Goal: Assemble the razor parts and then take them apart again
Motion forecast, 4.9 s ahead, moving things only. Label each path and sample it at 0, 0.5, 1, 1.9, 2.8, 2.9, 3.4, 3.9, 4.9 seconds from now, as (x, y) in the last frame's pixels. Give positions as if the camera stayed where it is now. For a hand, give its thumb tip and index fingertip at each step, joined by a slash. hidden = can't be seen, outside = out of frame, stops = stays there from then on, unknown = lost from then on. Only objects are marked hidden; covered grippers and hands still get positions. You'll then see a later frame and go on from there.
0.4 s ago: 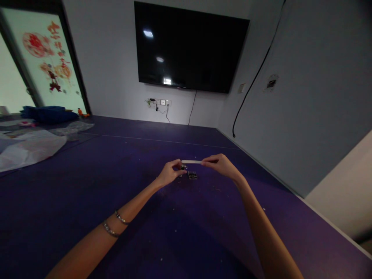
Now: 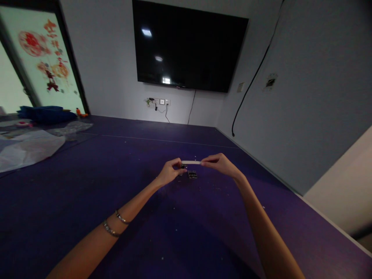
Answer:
black and silver razor handle: (183, 167) (184, 167) (183, 167) (183, 165) (182, 168) (182, 167) (182, 167) (183, 167) (176, 160)
white cleaning brush: (196, 163) (197, 161) (198, 163) (199, 161) (195, 164) (195, 163) (195, 161) (195, 162) (195, 153)
left hand: (188, 171)/(182, 170) (188, 171)/(183, 170) (187, 170)/(181, 170) (186, 170)/(181, 169) (187, 171)/(181, 169) (187, 170)/(180, 169) (186, 171)/(181, 170) (186, 172)/(182, 170) (178, 162)/(178, 165)
right hand: (202, 164)/(200, 164) (203, 163)/(200, 163) (204, 164)/(202, 163) (205, 163)/(202, 163) (202, 164)/(200, 164) (202, 164)/(200, 163) (202, 163)/(199, 163) (201, 163)/(199, 163) (199, 157)/(196, 155)

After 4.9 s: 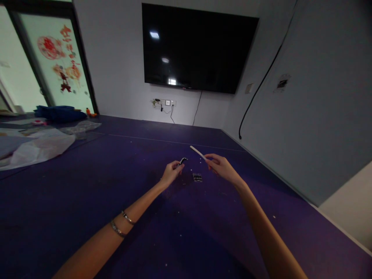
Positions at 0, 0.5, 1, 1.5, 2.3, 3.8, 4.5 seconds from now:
black and silver razor handle: (181, 162) (181, 163) (181, 164) (180, 163) (182, 165) (181, 172) (182, 172)
white cleaning brush: (202, 156) (200, 161) (199, 164) (200, 163) (198, 164) (191, 183) (189, 184)
left hand: (184, 164)/(183, 167) (183, 165)/(183, 166) (184, 166)/(183, 167) (183, 167)/(183, 167) (184, 168)/(184, 169) (185, 176)/(182, 178) (186, 175)/(183, 177)
right hand: (206, 160)/(203, 158) (205, 165)/(199, 160) (202, 167)/(197, 163) (203, 167)/(198, 163) (200, 171)/(198, 162) (191, 188)/(192, 179) (188, 190)/(191, 179)

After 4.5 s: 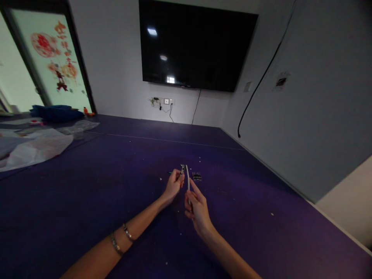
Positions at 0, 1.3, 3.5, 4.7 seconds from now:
white cleaning brush: (188, 183) (191, 183) (202, 171) (205, 167)
left hand: (186, 174)/(183, 176) (188, 174)/(185, 176) (189, 171)/(193, 180) (188, 170)/(190, 175)
right hand: (188, 190)/(191, 178) (190, 191)/(193, 179) (207, 172)/(207, 184) (208, 168)/(202, 176)

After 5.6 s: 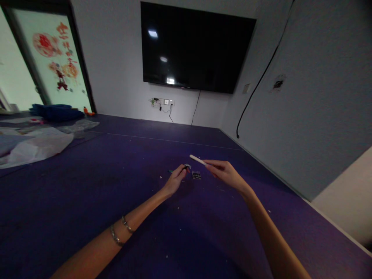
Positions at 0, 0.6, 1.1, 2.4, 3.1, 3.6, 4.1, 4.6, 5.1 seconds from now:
white cleaning brush: (201, 161) (187, 184) (191, 178) (189, 181) (189, 180) (193, 151) (188, 162) stops
right hand: (206, 168)/(201, 164) (188, 183)/(186, 190) (190, 176)/(189, 187) (189, 173)/(189, 185) (188, 176)/(186, 186) (195, 154)/(192, 156) (188, 162)/(190, 166) (188, 163)/(190, 168) (190, 162)/(192, 169)

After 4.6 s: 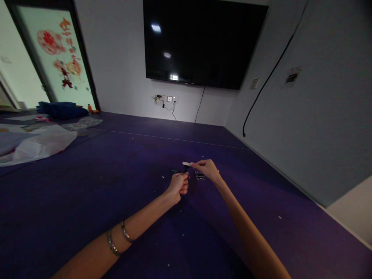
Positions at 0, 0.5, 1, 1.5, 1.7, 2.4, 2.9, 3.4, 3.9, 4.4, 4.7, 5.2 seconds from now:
black and silver razor handle: (185, 171) (186, 170) (184, 171) (184, 167) (183, 163) (182, 160) (182, 162) (183, 164) (185, 165) (184, 165) (190, 170) (191, 173)
white cleaning brush: (191, 164) (193, 163) (194, 164) (198, 162) (202, 159) (196, 191) stops
razor blade cartridge: hidden hidden hidden hidden hidden hidden hidden hidden (200, 170) (200, 167) (197, 163) (193, 161)
left hand: (190, 172)/(188, 177) (189, 171)/(189, 177) (188, 170)/(187, 177) (189, 167)/(187, 174) (188, 162)/(186, 169) (187, 160)/(185, 166) (187, 162)/(185, 168) (188, 166)/(186, 171) (189, 166)/(187, 171) (188, 167)/(188, 171) (194, 173)/(193, 172) (198, 177)/(193, 176)
right hand: (192, 163)/(194, 168) (194, 163)/(196, 169) (195, 163)/(198, 170) (199, 161)/(202, 170) (201, 162)/(203, 169) (194, 179)/(196, 180) (201, 170)/(203, 174) (202, 175)/(199, 174) (204, 171)/(200, 170) (207, 169)/(200, 167) (203, 164)/(197, 160) (199, 164)/(193, 160)

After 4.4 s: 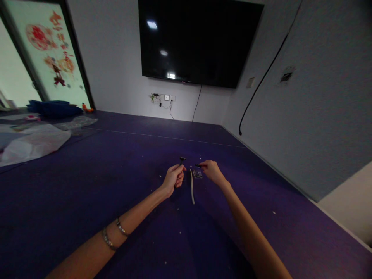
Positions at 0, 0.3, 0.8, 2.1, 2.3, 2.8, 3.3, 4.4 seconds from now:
black and silver razor handle: (181, 164) (188, 169) (189, 172) (188, 171) (186, 169) (180, 165) (187, 169) (185, 183)
razor blade cartridge: (198, 165) (194, 161) (190, 160) (189, 160) (189, 157) (181, 152) (186, 158) (184, 171)
left hand: (184, 166)/(185, 170) (190, 172)/(190, 171) (194, 175)/(190, 174) (194, 174)/(188, 173) (190, 169)/(186, 170) (181, 161)/(183, 160) (174, 165)/(175, 160) (168, 170)/(171, 168)
right hand: (204, 167)/(197, 165) (200, 163)/(194, 159) (196, 162)/(189, 159) (195, 162)/(189, 158) (194, 158)/(191, 153) (182, 170)/(179, 170) (186, 172)/(189, 175) unknown

